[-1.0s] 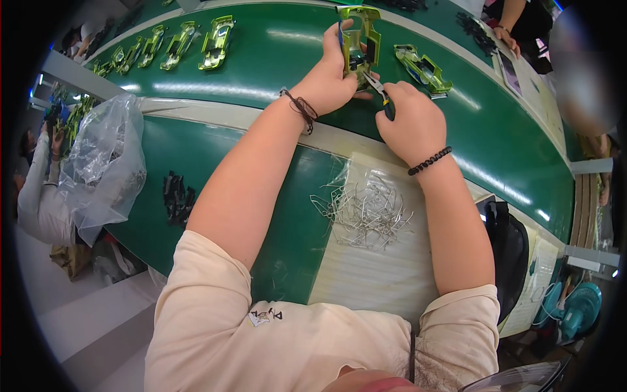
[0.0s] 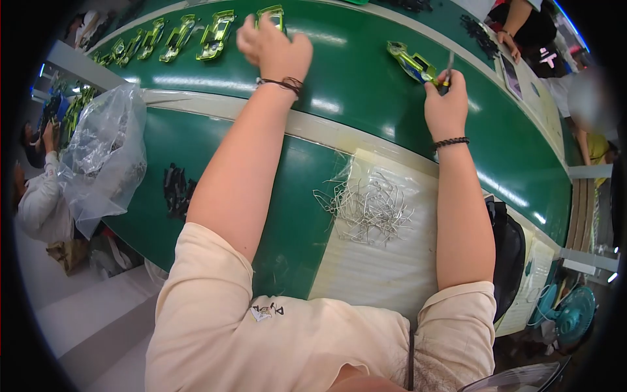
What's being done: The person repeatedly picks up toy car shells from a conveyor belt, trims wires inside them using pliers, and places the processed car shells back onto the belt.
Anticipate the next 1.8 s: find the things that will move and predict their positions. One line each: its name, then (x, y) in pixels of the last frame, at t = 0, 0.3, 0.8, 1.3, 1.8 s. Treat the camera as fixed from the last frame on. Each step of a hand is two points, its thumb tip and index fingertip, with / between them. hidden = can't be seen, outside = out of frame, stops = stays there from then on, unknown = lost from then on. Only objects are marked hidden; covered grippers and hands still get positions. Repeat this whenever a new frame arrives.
green toy car shell: (412, 64) (367, 58) (335, 44) (336, 41) (328, 36)
pliers with black and yellow handles: (447, 75) (435, 71) (362, 158) (353, 155) (345, 159)
left hand: (290, 32)/(267, 20) (340, 32)/(383, 55) (317, 35)/(346, 34) (323, 33)/(344, 31) (318, 33)/(334, 27)
right hand: (429, 84)/(441, 79) (406, 78)/(420, 71) (390, 172)/(386, 166) (380, 176)/(378, 165) (376, 180)/(372, 167)

